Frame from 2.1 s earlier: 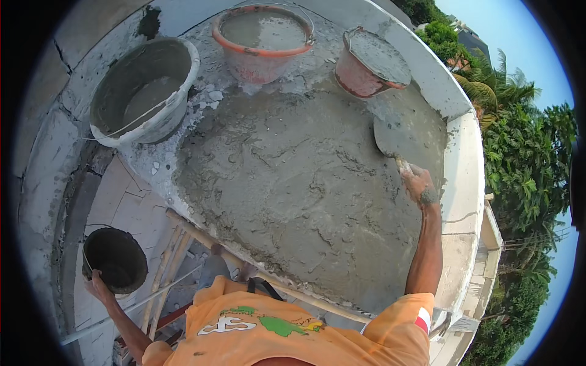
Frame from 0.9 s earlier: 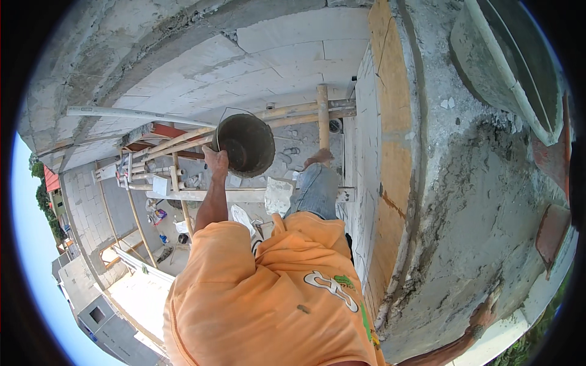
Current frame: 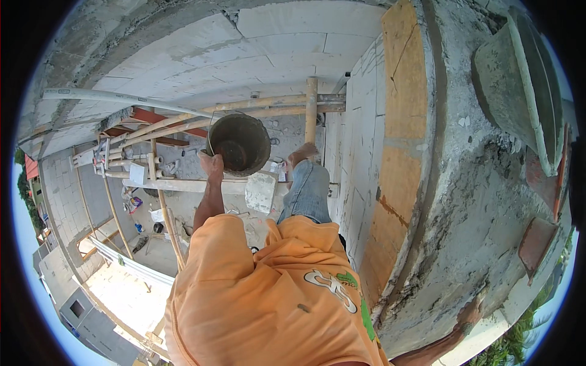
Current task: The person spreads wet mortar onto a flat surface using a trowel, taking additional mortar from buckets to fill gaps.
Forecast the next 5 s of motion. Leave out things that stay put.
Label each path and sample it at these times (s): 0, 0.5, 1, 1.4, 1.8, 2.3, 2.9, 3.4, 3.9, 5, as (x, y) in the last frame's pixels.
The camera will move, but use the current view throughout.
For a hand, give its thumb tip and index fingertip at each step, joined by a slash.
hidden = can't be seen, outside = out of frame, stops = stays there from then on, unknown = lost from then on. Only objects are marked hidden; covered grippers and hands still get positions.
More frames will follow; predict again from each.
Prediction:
black bucket: (239, 144) (200, 207) hidden hidden hidden hidden hidden hidden hidden hidden
metal trowel with wooden handle: (482, 293) (480, 294) (483, 275) (485, 271) (500, 292) (508, 306) (449, 342) (374, 347) (357, 351) (418, 353)
worn red mortar bucket: (537, 245) (537, 245) (537, 245) (537, 245) (537, 245) (537, 245) (537, 245) (538, 240) (532, 268) (524, 277)
left hand: (216, 155)/(209, 152) (180, 217)/(169, 204) (244, 136)/(228, 114) (464, 166)/(493, 138) (465, 142)/(476, 115) (466, 142)/(477, 118) (552, 241)/(547, 211) (552, 220)/(552, 219) (547, 267)/(551, 264) (529, 299)/(533, 296)
right hand: (481, 295)/(476, 298) (477, 297)/(473, 300) (472, 289)/(476, 290) (472, 286)/(476, 289) (470, 311)/(482, 316) (492, 316)/(492, 317) (423, 351)/(425, 350) (337, 335)/(348, 345) (322, 340)/(332, 344) (397, 360)/(402, 362)

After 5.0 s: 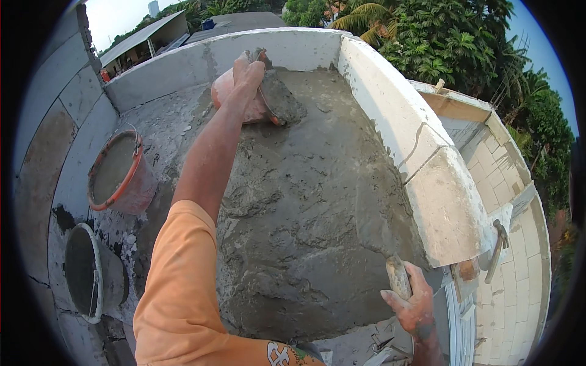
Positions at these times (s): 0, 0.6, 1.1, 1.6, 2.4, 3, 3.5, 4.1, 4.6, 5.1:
metal trowel with wooden handle: (383, 242) (297, 111) (283, 101) (304, 94) (284, 97) (284, 98) (314, 109) (332, 100) (335, 111) (338, 107)
worn red mortar bucket: (249, 93) (247, 95) (243, 93) (241, 96) (243, 93) (247, 91) (244, 93) (225, 86) (210, 100) (208, 101)
left hand: (260, 65)/(259, 55) (258, 66)/(252, 59) (260, 68)/(248, 58) (260, 68)/(253, 58) (262, 72)/(251, 59) (261, 68)/(256, 59) (258, 66)/(253, 56) (202, 71)/(194, 63) (171, 106)/(160, 100) (168, 105)/(158, 99)
right hand: (389, 287)/(405, 260) (317, 126)/(327, 127) (292, 111)/(306, 117) (321, 105)/(334, 115) (298, 103)/(308, 100) (300, 107)/(316, 114) (331, 119)/(345, 121) (352, 113)/(367, 110) (360, 129)/(358, 113) (356, 114)/(365, 111)

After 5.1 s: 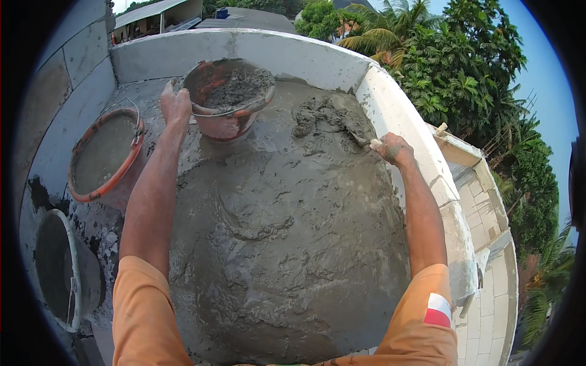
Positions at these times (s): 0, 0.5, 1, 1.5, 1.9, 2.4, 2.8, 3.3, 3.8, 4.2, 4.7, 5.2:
metal trowel with wooden handle: (357, 137) (359, 126) (360, 106) (335, 105) (342, 100) (303, 97) (319, 96) (291, 118) (295, 137) (321, 160) (372, 156) (375, 180)
left hand: (181, 91)/(171, 80) (183, 90)/(173, 78) (182, 93)/(172, 82) (180, 94)/(172, 84) (180, 94)/(171, 84) (181, 95)/(171, 85) (181, 95)/(171, 86) (184, 93)/(174, 83) (183, 92)/(174, 84) (184, 94)/(175, 85) (183, 90)/(176, 79) (194, 91)/(175, 87)
right hand: (374, 149)/(382, 148) (367, 133)/(370, 129) (369, 115)/(376, 123) (340, 108)/(342, 107) (351, 113)/(361, 114) (311, 103)/(315, 102) (330, 109)/(339, 112) (307, 132)/(316, 130) (315, 154)/(322, 150) (348, 181)/(344, 159) (389, 176)/(392, 163) (394, 198)/(395, 180)

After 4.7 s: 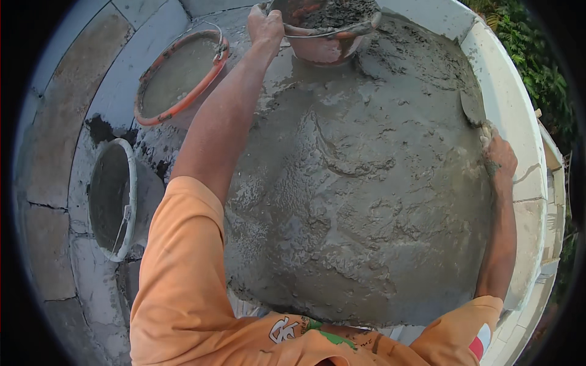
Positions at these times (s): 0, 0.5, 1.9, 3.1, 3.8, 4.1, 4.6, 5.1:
metal trowel with wooden handle: (472, 112) (470, 139) (358, 123) (386, 40) (451, 56) (453, 54) (456, 59) (431, 71)
left hand: (263, 14)/(254, 5) (277, 14)/(253, 13) (157, 254)/(150, 249) (160, 260)/(155, 253) (161, 269)/(154, 260) (162, 270)/(155, 262) (163, 274)/(153, 265) (167, 270)/(157, 262)
right hand: (486, 139)/(490, 125) (485, 165)/(489, 146) (396, 159)/(403, 128) (410, 52)/(412, 44) (461, 61)/(462, 64) (464, 67)/(466, 69) (470, 68)/(473, 70) (450, 92)/(461, 88)

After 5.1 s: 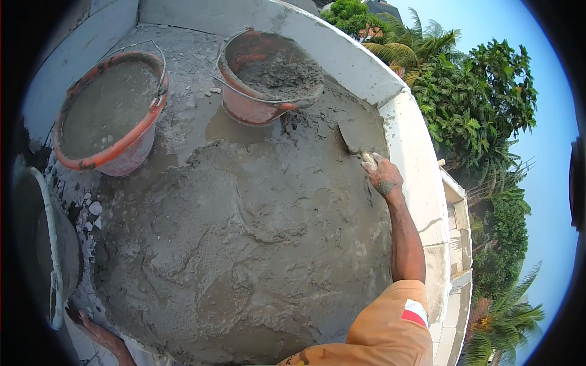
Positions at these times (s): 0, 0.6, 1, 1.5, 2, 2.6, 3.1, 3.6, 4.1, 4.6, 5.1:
metal trowel with wooden handle: (354, 142) (338, 129) (301, 144) (296, 154) (380, 177) (389, 203) (397, 202) (404, 236) (367, 98) (317, 64) (290, 80)
left hand: (88, 321)/(74, 308) (83, 308)/(72, 301) (81, 308)/(70, 300) (81, 299)/(73, 289) (79, 298)/(74, 288) (84, 308)/(77, 293) (75, 300)/(71, 287) (82, 301)/(74, 291) (88, 304)/(72, 298) (89, 310)/(76, 305) (92, 315)/(81, 311)
right hand: (368, 163)/(379, 159) (347, 153)/(357, 150) (327, 179)/(337, 164) (322, 185)/(326, 166) (387, 200)/(392, 198) (400, 221)/(402, 219) (407, 232)/(413, 227) (408, 258)/(421, 243) (410, 144)/(413, 118) (344, 66)/(347, 67) (321, 86)/(322, 82)

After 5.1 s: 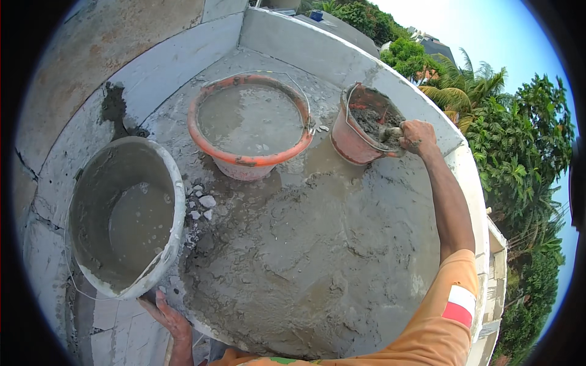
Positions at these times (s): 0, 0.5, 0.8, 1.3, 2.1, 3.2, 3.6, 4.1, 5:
metal trowel with wooden handle: (385, 131) (383, 131) (383, 131) (382, 128) (452, 212) (438, 284) (435, 285) (441, 276) (421, 280)
left hand: (155, 294)/(137, 287) (155, 293)/(135, 284) (158, 294)/(137, 286) (157, 291)/(135, 282) (142, 279)/(128, 269) (138, 274)/(135, 262) (140, 271)/(138, 259) stops
right hand: (408, 139)/(408, 136) (402, 141)/(403, 136) (400, 138)/(399, 130) (396, 142)/(400, 133) (466, 252)/(476, 239) (442, 313)/(448, 310) (434, 315)/(446, 303) (440, 298)/(448, 298) (419, 308)/(430, 303)

